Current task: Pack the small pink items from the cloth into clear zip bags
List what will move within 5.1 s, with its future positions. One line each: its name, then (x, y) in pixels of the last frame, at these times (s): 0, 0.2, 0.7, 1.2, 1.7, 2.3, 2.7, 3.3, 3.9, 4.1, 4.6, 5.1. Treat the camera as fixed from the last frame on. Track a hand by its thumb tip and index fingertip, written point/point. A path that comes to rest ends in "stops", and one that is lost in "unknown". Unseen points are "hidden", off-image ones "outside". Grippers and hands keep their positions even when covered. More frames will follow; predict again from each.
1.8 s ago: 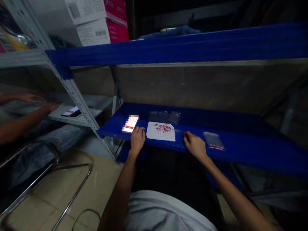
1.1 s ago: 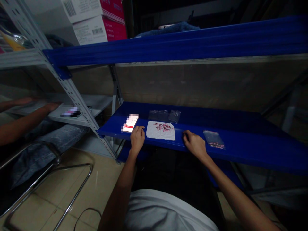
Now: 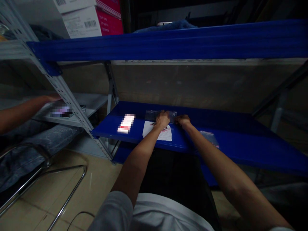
clear zip bag: (172, 117) (171, 117) (169, 124) (162, 130) (161, 132) (154, 131) (155, 131) (156, 132) (158, 132) (158, 133) (157, 131) (157, 131)
left hand: (167, 116)/(169, 115) (165, 113)/(167, 111) (164, 128)/(165, 124) (158, 132)/(157, 126) (166, 139)/(162, 125) (159, 134)/(157, 125) (160, 134)/(157, 125) (161, 135)/(158, 125) (164, 135)/(162, 125) (164, 135)/(162, 126) (163, 134)/(160, 125) (163, 134)/(160, 126)

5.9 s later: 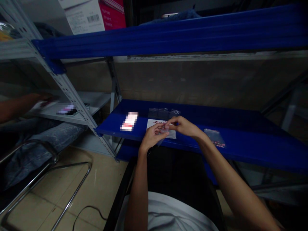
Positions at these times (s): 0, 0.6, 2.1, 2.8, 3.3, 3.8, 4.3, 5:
left hand: (169, 134)/(167, 125) (167, 132)/(164, 125) (167, 133)/(164, 125) (169, 134)/(167, 125) (169, 134)/(166, 124) (165, 130)/(162, 123) stops
right hand: (165, 128)/(164, 130) (174, 126)/(171, 127) (169, 129)/(167, 128) (167, 126)/(166, 127) (168, 131)/(167, 134) (169, 128)/(169, 132) (170, 127)/(166, 127) (169, 126)/(167, 127)

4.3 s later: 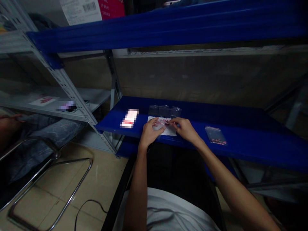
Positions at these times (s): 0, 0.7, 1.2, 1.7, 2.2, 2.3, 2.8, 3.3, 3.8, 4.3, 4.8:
right hand: (170, 124)/(167, 124) (169, 123)/(167, 125) (165, 125)/(163, 126) (165, 123)/(164, 125) (170, 124)/(169, 126) (170, 124)/(169, 126) (170, 125)/(168, 126) (169, 125)/(167, 125) (168, 121)/(167, 123) (164, 122)/(164, 124) (163, 124)/(162, 126)

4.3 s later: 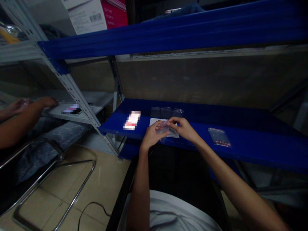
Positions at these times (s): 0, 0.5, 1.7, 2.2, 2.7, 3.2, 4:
clear zip bag: (164, 132) (164, 131) (170, 129) (171, 119) (167, 114) (165, 114) (177, 111)
left hand: (169, 133)/(165, 123) (169, 134)/(166, 122) (168, 120)/(164, 119) (164, 120)/(165, 114) (162, 119)/(164, 117) (161, 119)/(163, 118) (173, 109)/(173, 104)
right hand: (167, 123)/(166, 126) (166, 126)/(165, 128) (170, 135)/(169, 125) (179, 122)/(175, 117) (172, 114)/(169, 111) (168, 112)/(168, 113) (183, 113)/(182, 112)

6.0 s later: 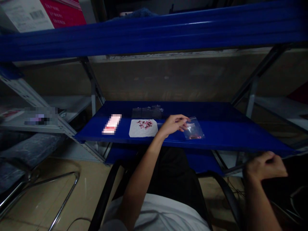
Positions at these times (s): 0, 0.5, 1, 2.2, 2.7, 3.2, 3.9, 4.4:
clear zip bag: (193, 127) (171, 131) (161, 128) (163, 127) (167, 129) (170, 128) (163, 129) (159, 126)
left hand: (188, 121)/(191, 121) (178, 131)/(178, 130) (171, 131)/(169, 132) (172, 134)/(173, 133) (167, 133)/(168, 135) (166, 132)/(172, 132) (162, 130)/(169, 126) (156, 129)/(157, 120)

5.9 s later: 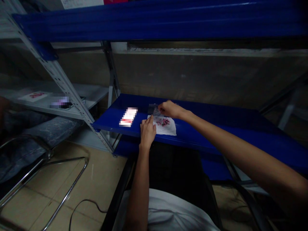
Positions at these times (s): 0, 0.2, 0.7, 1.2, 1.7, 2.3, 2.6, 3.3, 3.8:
clear zip bag: (158, 113) (158, 113) (159, 113) (161, 113) (161, 112) (161, 112) (162, 112) (173, 114) (174, 113)
left hand: (154, 125)/(153, 115) (154, 125)/(153, 116) (155, 126)/(154, 116) (150, 125)/(154, 120) (153, 125)/(150, 126) (151, 126)/(150, 126) (152, 124)/(152, 125) (155, 121)/(157, 120) (152, 124)/(153, 121)
right hand: (164, 112)/(161, 114) (163, 113)/(160, 115) (164, 113)/(160, 112) (165, 113)/(161, 111) (165, 113)/(161, 111) (166, 112)/(162, 111) (167, 112)/(162, 109) (176, 117)/(181, 116) (177, 117)/(182, 116)

